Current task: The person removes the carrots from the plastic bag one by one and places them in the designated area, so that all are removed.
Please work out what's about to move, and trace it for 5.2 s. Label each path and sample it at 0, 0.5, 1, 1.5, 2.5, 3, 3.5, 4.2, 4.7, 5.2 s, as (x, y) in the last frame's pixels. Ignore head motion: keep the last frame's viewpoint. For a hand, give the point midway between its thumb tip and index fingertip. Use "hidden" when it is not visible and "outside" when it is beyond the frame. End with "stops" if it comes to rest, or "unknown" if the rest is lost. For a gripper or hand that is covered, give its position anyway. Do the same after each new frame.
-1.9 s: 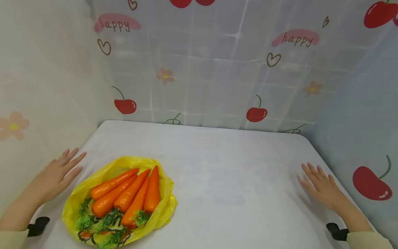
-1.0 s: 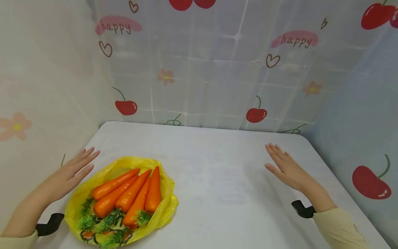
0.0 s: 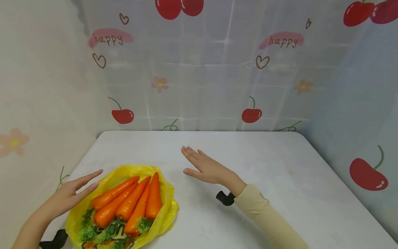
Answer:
orange carrot with green leaves: (154, 199) (154, 199) (154, 199) (154, 199) (154, 199) (153, 200) (152, 199) (150, 201) (149, 201) (150, 191)
left hand: (102, 178) (103, 181) (103, 186) (97, 187) (95, 192) stops
right hand: (185, 160) (160, 171) (151, 178) (151, 179) (155, 177) (155, 175) (155, 170) (152, 170) (151, 173) (155, 163)

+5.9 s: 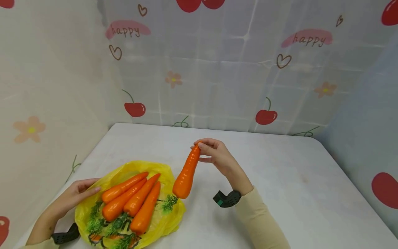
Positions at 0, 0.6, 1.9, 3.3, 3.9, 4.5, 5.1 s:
orange carrot with green leaves: (187, 174) (196, 186) (192, 201) stops
right hand: (197, 146) (201, 159) (194, 177) (194, 159) (162, 169) (159, 178) (158, 178)

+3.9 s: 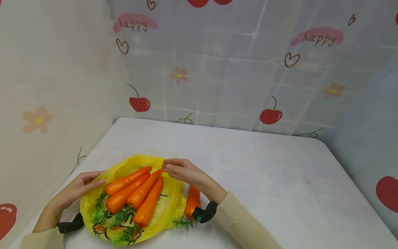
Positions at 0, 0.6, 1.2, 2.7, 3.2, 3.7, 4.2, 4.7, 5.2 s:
orange carrot with green leaves: (149, 204) (149, 204) (148, 205) (141, 211) (141, 211) (141, 209) (146, 205) (156, 195) (179, 186)
right hand: (166, 165) (162, 174) (162, 173) (152, 178) (151, 179) (153, 177) (160, 173) (173, 164) (196, 155)

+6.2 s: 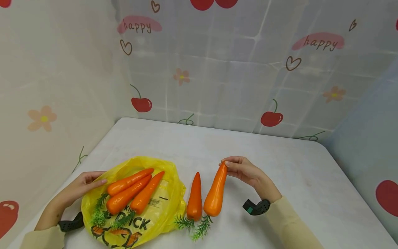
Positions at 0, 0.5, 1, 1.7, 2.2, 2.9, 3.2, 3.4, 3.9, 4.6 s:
orange carrot with green leaves: (216, 192) (214, 197) (211, 199) (210, 198) (212, 198) (211, 197) (212, 197) (215, 205) stops
right hand: (224, 163) (219, 170) (215, 173) (210, 173) (211, 173) (212, 172) (212, 171) (213, 170) (218, 163) (189, 138)

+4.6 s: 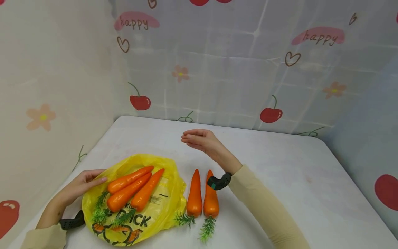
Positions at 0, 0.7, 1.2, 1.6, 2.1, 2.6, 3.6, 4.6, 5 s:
right hand: (188, 136) (159, 162) (160, 165) (161, 167) (160, 174) (159, 175) (159, 177) (162, 173) (162, 169)

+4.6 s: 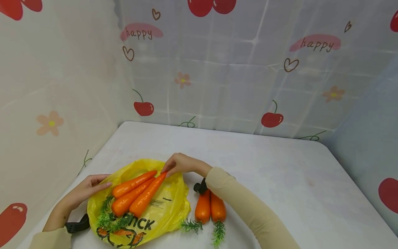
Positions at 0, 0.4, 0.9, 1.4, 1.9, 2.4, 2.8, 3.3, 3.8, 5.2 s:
orange carrot with green leaves: (147, 196) (146, 196) (146, 194) (157, 186) (170, 177) (193, 172) (211, 171) (232, 178) (238, 188) (232, 199)
right hand: (165, 176) (165, 172) (166, 169) (176, 161) (192, 154) (212, 149) (229, 150) (243, 158) (244, 166) (233, 175)

